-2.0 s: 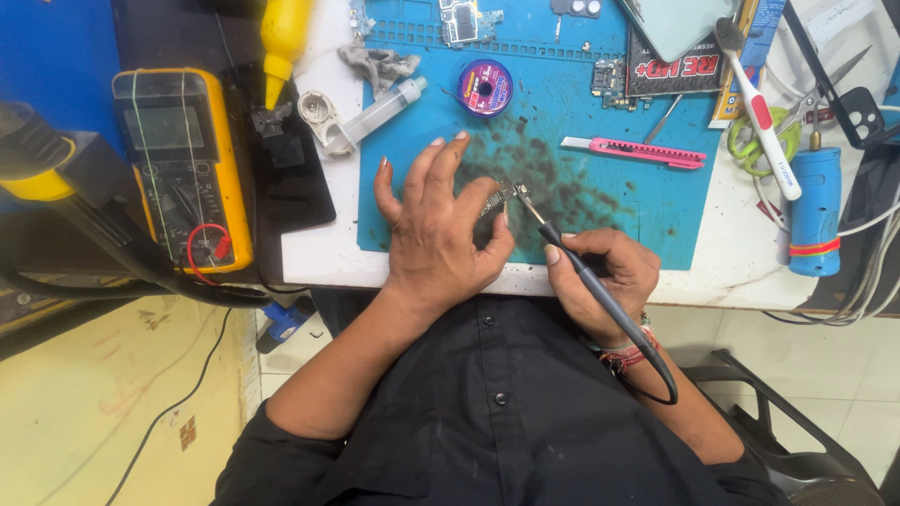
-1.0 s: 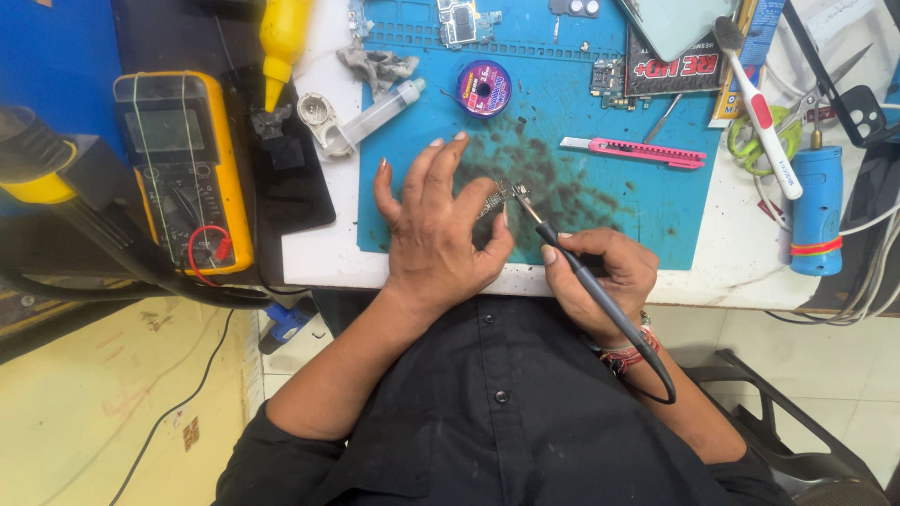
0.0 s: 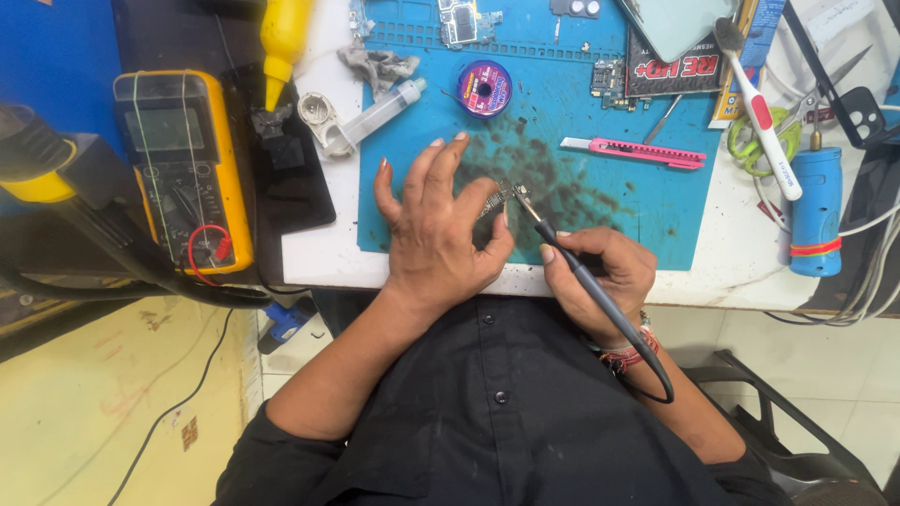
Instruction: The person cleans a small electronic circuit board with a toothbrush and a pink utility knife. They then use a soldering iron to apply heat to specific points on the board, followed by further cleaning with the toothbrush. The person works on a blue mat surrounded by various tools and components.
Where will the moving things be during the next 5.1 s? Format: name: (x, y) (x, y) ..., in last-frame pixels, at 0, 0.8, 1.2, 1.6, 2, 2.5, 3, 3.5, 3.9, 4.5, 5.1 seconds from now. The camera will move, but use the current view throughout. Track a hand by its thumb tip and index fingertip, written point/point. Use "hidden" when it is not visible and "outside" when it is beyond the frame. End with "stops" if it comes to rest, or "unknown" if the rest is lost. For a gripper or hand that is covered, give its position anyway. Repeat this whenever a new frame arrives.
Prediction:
small narrow circuit board: (501, 196) (509, 192) (484, 173) stops

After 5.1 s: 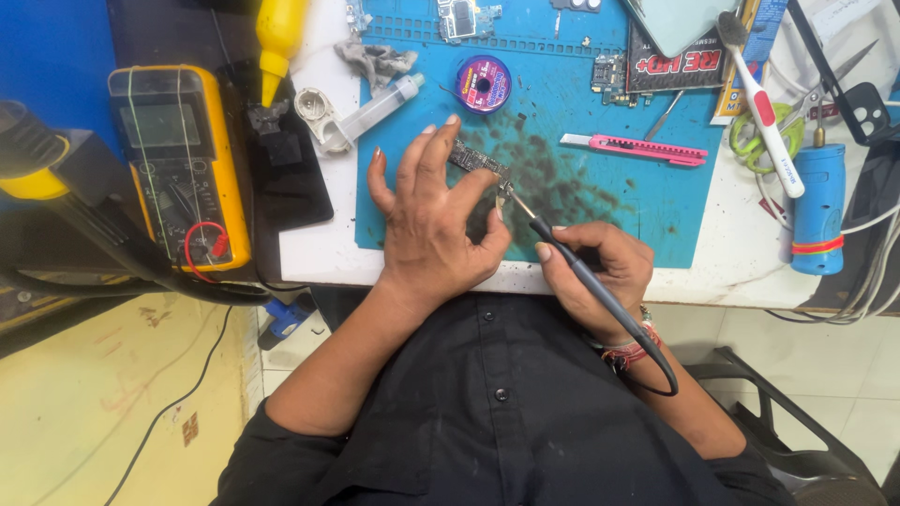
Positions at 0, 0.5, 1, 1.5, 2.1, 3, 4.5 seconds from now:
soldering iron with dark grey handle: (578, 266) (577, 265) (577, 265) (576, 268) (575, 265) (575, 264) (597, 283)

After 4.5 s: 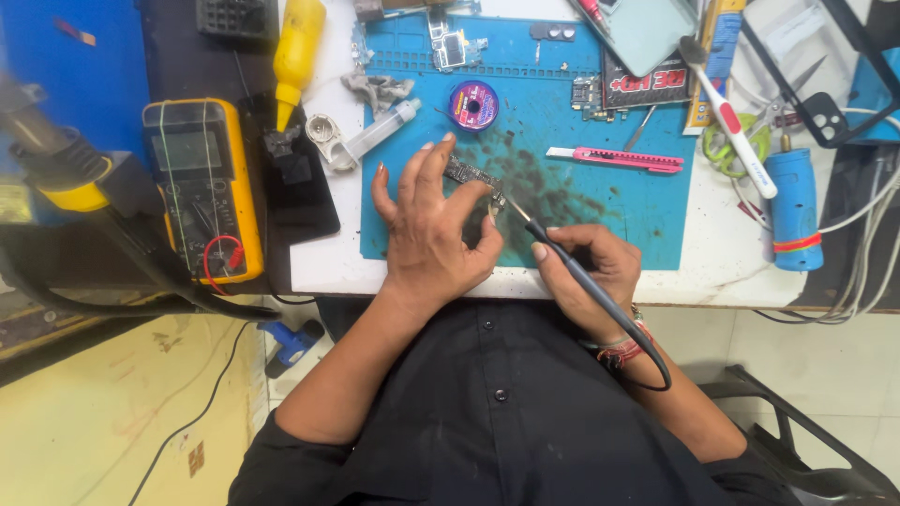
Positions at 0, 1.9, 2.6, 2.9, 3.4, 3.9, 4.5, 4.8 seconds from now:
soldering iron with dark grey handle: (577, 270) outside outside stops
small narrow circuit board: (474, 177) (491, 181) (491, 181) (515, 205) (508, 181) (505, 184) stops
white and red toothbrush: (728, 118) (728, 118) (728, 118) (728, 118) (763, 107) (611, 211) (587, 208) (580, 202)
left hand: (491, 224)/(484, 191) (352, 327)/(295, 321) (468, 297)/(475, 264) (506, 225)/(533, 163) (510, 212)/(503, 164) (507, 213)/(501, 173) (499, 210)/(502, 176) (494, 206)/(500, 176)
right hand: (541, 246)/(552, 234) outside (507, 225)/(516, 187) (660, 239)/(672, 229) (750, 120)/(763, 93) (593, 212)/(592, 186) (564, 211)/(556, 197) (556, 204)/(550, 189)

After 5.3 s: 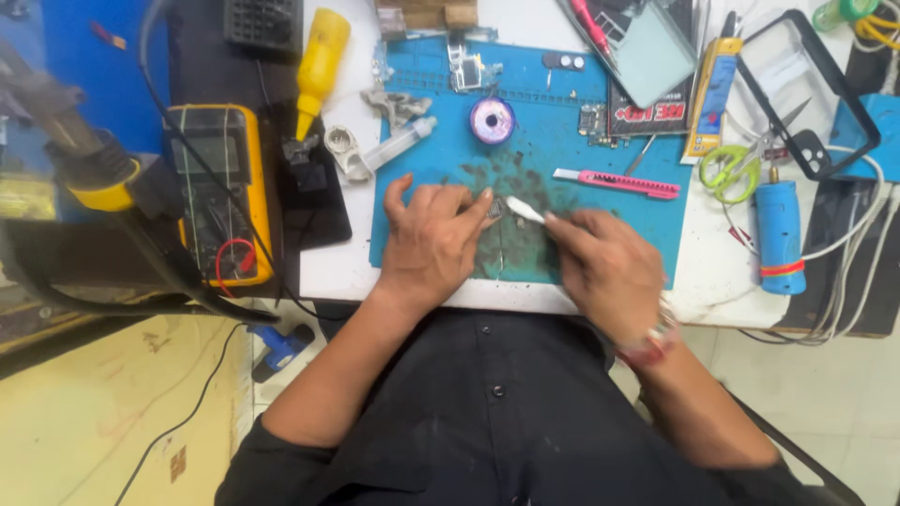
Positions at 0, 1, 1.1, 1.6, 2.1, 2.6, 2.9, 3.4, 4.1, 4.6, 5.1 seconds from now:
small narrow circuit board: (496, 209) (505, 216) (509, 212) (512, 216) (510, 213) (508, 211) (510, 214) (511, 215) (512, 220) (508, 220) (505, 218)
white and red toothbrush: (581, 236) (597, 216) (601, 213) (603, 216) (622, 222) (596, 230) (605, 223) (611, 227) (611, 225) (606, 223) (602, 230)
left hand: (487, 219)/(493, 193) (485, 221)/(503, 202) (483, 221)/(503, 201) (482, 223)/(503, 204) (491, 227)/(502, 199) (515, 228)/(509, 197) (508, 232)/(513, 200) (490, 223)/(512, 203) (486, 222)/(513, 204) stops
right hand: (565, 238)/(552, 219) (548, 219)/(545, 210) (547, 214)/(543, 206) (547, 217)/(546, 211) (568, 213)/(563, 198) (531, 224)/(533, 212) (531, 223)/(534, 213) (534, 222)/(539, 213) (534, 222)/(540, 213) (528, 224)/(534, 215) (523, 226)/(532, 219)

